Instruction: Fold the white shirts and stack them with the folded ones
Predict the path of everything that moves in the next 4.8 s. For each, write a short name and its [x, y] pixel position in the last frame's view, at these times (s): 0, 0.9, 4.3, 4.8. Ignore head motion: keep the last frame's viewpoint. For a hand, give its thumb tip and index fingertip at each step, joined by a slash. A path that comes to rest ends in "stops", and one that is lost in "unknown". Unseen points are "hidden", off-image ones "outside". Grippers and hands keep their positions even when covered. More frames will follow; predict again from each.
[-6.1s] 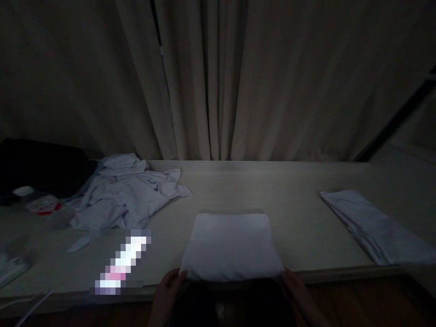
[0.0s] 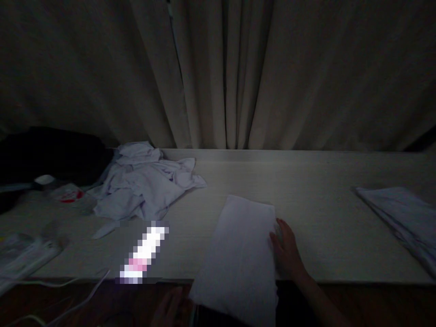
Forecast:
folded white shirt: [242, 257] [241, 260] [261, 262] [263, 263]
right hand: [271, 234]/[276, 221] [269, 296]/[260, 291] unknown

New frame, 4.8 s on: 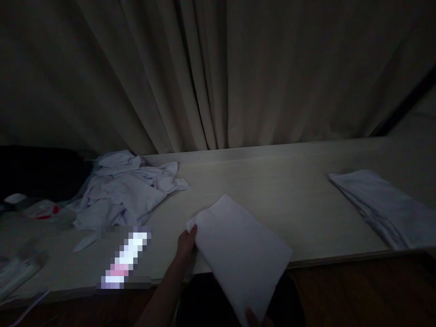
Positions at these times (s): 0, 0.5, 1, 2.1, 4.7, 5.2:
folded white shirt: [240, 253] [238, 248] [233, 231] [235, 228] [237, 228] [232, 226]
left hand: [197, 227]/[199, 230] [202, 211]/[199, 215] [213, 188]/[211, 191] unknown

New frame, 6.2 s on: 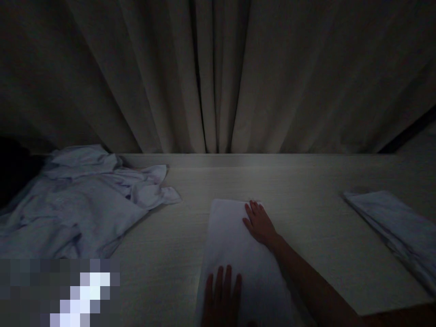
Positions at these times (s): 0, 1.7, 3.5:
folded white shirt: [243, 262] [235, 269] [236, 270]
left hand: [250, 320]/[241, 277] outside outside
right hand: [245, 220]/[247, 205] [283, 297]/[277, 311] outside

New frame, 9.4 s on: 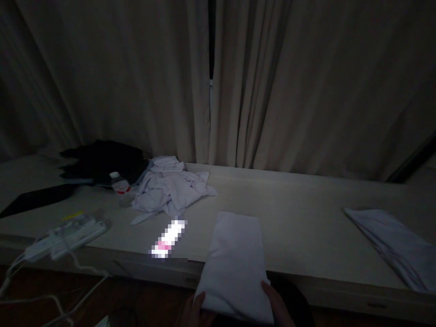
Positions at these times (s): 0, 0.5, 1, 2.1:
folded white shirt: [236, 263] [242, 271] [252, 271] [266, 255]
right hand: [264, 281]/[256, 284] [278, 286]/[266, 282] [287, 282]/[276, 283] [298, 261]/[293, 265]

